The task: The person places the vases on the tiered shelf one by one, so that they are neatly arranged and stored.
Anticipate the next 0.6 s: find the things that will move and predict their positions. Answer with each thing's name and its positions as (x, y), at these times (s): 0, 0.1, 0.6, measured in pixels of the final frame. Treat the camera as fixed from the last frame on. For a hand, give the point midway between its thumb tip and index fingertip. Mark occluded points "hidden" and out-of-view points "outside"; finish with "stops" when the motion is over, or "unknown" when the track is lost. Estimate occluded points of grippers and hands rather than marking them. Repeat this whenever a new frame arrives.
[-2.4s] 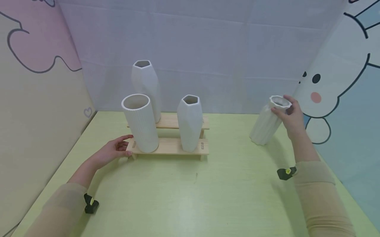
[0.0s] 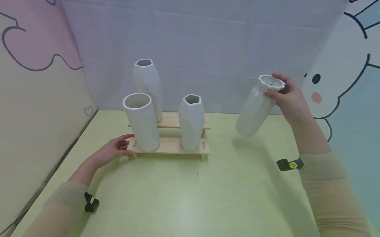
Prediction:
white ribbed vase: (257, 107) (256, 105) (247, 96)
right hand: (267, 83) (266, 81) (255, 71)

